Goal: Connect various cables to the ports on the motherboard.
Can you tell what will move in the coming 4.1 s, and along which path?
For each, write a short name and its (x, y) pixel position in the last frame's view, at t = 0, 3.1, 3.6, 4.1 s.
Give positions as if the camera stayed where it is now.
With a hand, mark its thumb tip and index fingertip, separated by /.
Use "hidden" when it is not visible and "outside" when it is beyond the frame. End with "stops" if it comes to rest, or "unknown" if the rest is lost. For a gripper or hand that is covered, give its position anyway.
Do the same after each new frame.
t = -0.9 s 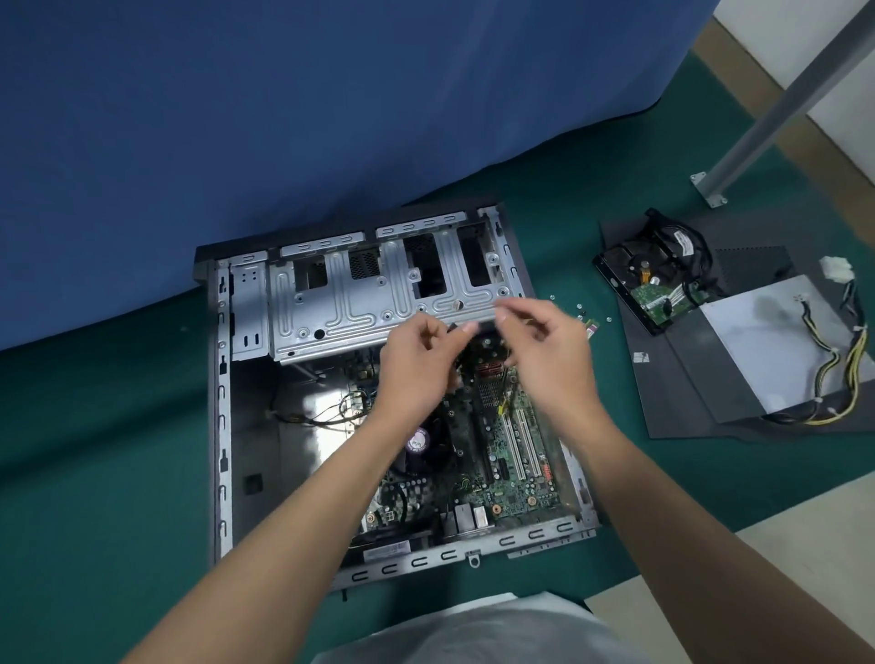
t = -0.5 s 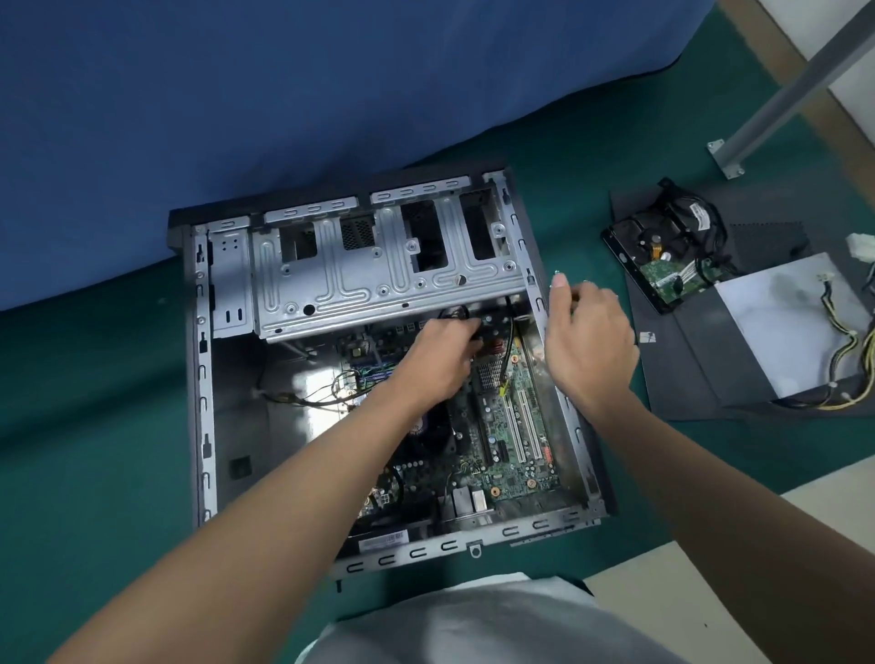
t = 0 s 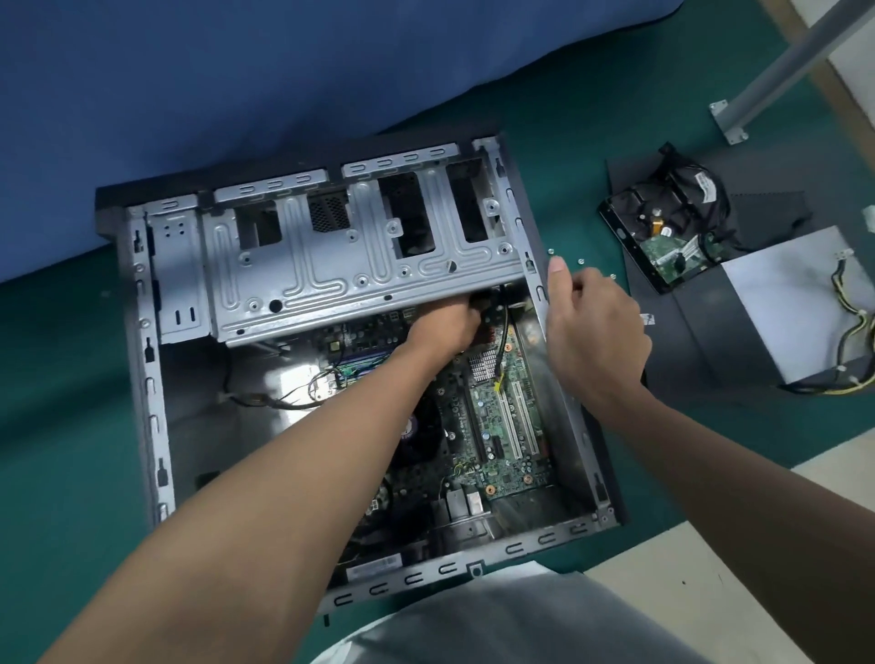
left hand: (467, 310)/(465, 297) (497, 280)/(504, 297) unknown

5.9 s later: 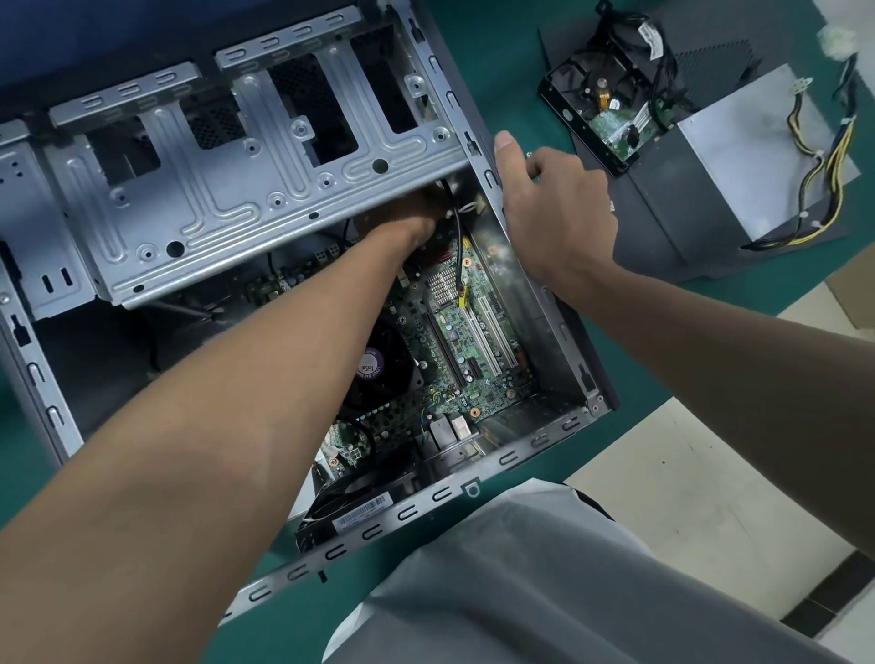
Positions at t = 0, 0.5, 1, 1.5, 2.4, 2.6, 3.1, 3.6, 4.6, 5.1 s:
black cable with yellow connector: (458, 257) (458, 257) (458, 239) (443, 225) hidden hidden hidden hidden hidden hidden

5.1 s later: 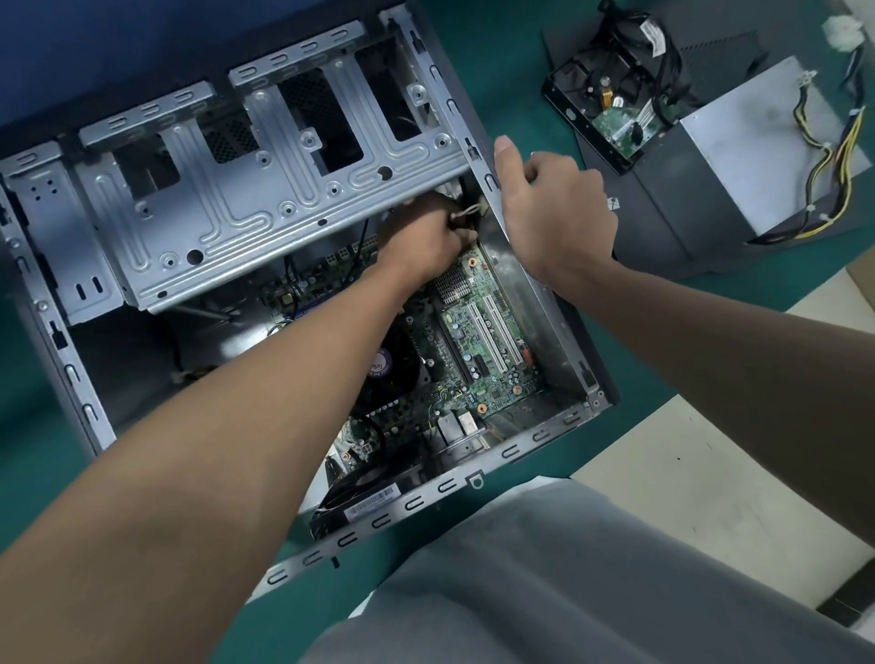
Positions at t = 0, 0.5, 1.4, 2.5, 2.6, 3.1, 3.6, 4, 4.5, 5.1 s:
long thick black cable: hidden hidden hidden hidden hidden (416, 250) (425, 309) (470, 311) (493, 283) (499, 274)
thin black twisted wire: (233, 369) (233, 369) (233, 369) (305, 336) (306, 345) (269, 347) (242, 357) stops
left hand: (477, 226)/(467, 231) (479, 228)/(461, 231) (365, 252)/(364, 248) (275, 344)/(280, 341) (276, 352)/(280, 350) (280, 339)/(285, 354) (439, 403)/(413, 428) (481, 393)/(478, 396) (488, 360)/(497, 352) (520, 343)/(513, 349)
right hand: (505, 135)/(520, 199) (506, 134)/(519, 199) (508, 133)/(522, 195) (351, 325)/(332, 283) (337, 339)/(318, 298) (400, 241)/(400, 251) (431, 249)/(410, 243) (465, 241)/(427, 200) (514, 195)/(519, 176) (520, 192)/(522, 186)

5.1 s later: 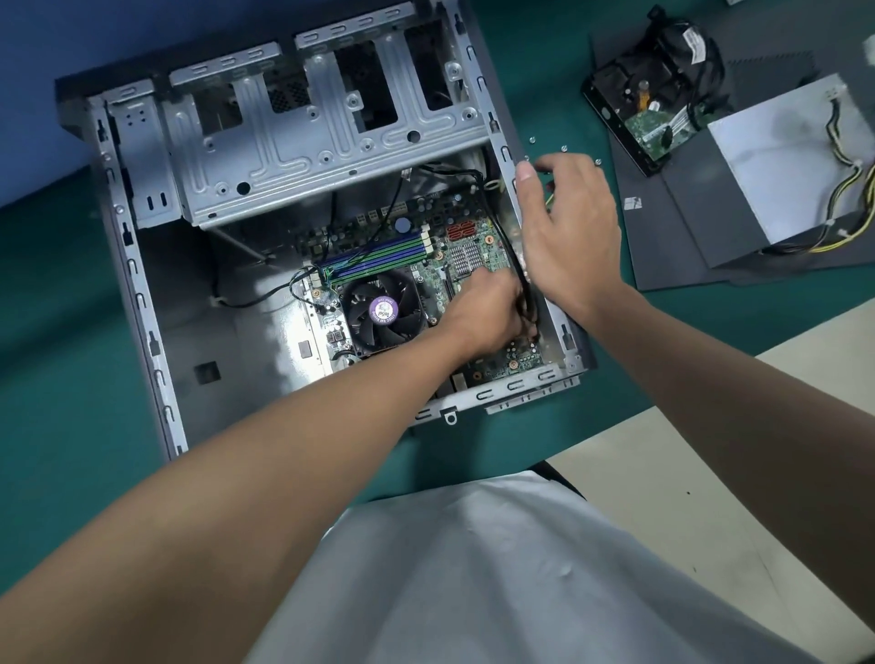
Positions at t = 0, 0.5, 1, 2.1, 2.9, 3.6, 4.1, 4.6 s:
left hand: (520, 318)/(512, 321) (530, 325)/(513, 312) (530, 325)/(514, 307) (530, 332)/(514, 316) (537, 346)/(518, 319) (534, 341)/(507, 329) (525, 330)/(504, 329) (529, 330)/(514, 326)
right hand: (527, 163)/(535, 164) (528, 163)/(533, 172) (527, 165)/(531, 176) stops

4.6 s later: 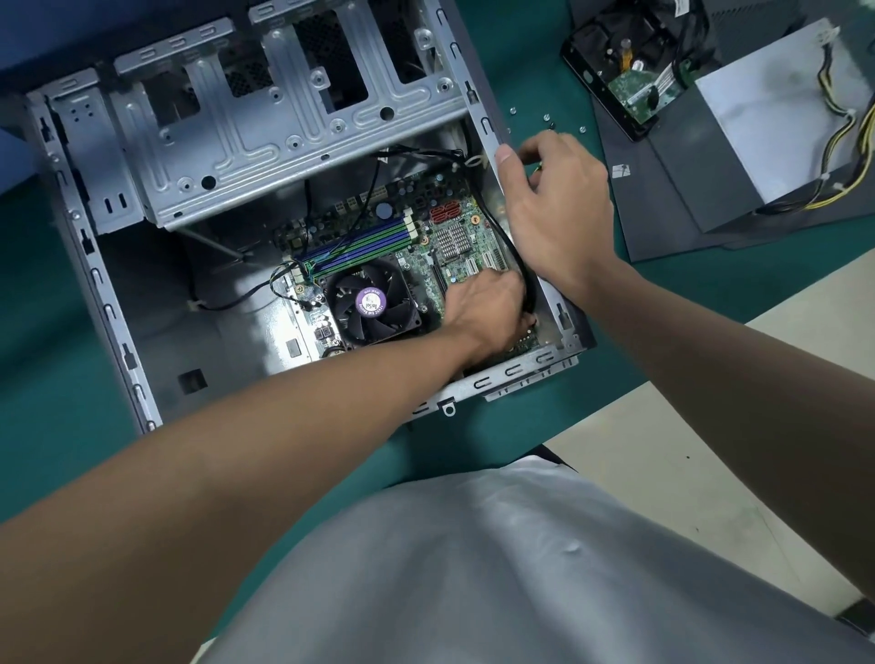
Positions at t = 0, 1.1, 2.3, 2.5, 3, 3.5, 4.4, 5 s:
long thick black cable: (496, 230) (480, 203) stops
thin black cable with small plug: (368, 200) (355, 229) (299, 235) (297, 240) (285, 242) (291, 245) stops
left hand: (523, 311)/(507, 309) (351, 271)/(354, 247) (313, 292)/(283, 251) (311, 300)/(284, 248) (310, 296)/(283, 250) (308, 294)/(282, 250) (306, 289)/(283, 246) (302, 289)/(285, 250)
right hand: (506, 140)/(516, 156) (352, 224)/(340, 224) (291, 231)/(301, 223) (279, 228)/(290, 231) (271, 238)/(276, 236) (278, 243)/(287, 243) (288, 240)/(296, 249) (288, 237)/(289, 249)

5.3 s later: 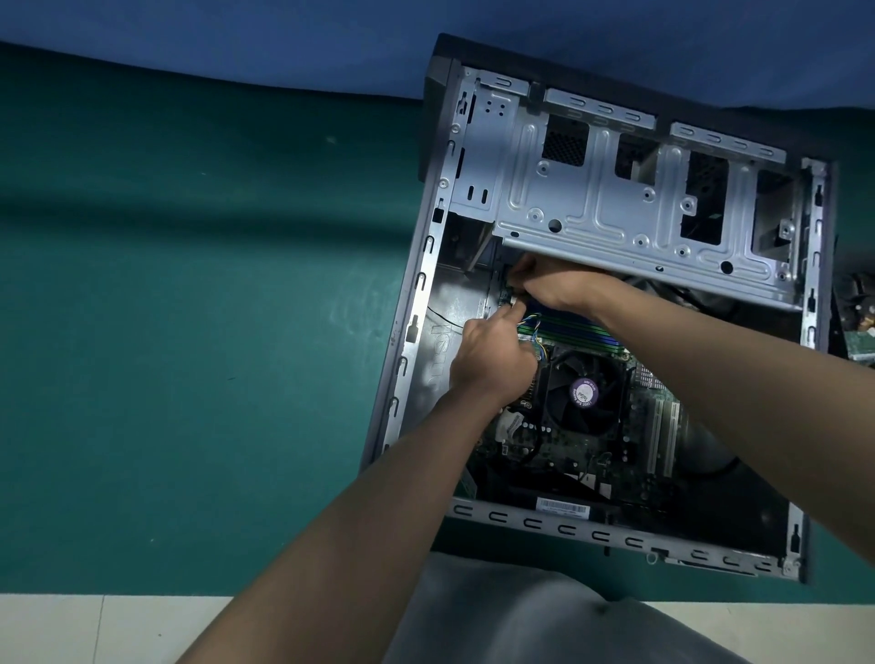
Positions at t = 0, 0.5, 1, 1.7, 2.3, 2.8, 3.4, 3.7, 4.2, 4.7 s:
green RAM stick: hidden hidden hidden (795, 365) (795, 365) (795, 365) (795, 365) (795, 365) (803, 369) outside
thin black cable with small plug: (511, 290) (511, 289) (542, 288) (589, 286) stops
thin black twisted wire: (447, 320) (447, 320) (510, 307) (503, 283) (539, 339) (505, 311) (450, 304) stops
left hand: (523, 337)/(517, 294) (521, 336)/(518, 291) (520, 325)/(516, 293) (497, 285)/(507, 277) (560, 347)/(553, 362) (534, 324)/(519, 303) (621, 386)/(620, 344) (629, 379)/(615, 345) (623, 381)/(613, 340) (577, 324)/(555, 315)
right hand: (526, 273)/(527, 288) (520, 269)/(521, 279) (560, 316)/(553, 317) (515, 340)/(539, 288) (569, 349)/(578, 303) (583, 398)/(577, 338) (817, 391)/(813, 371) (754, 381)/(753, 391) (741, 368)/(735, 374) outside

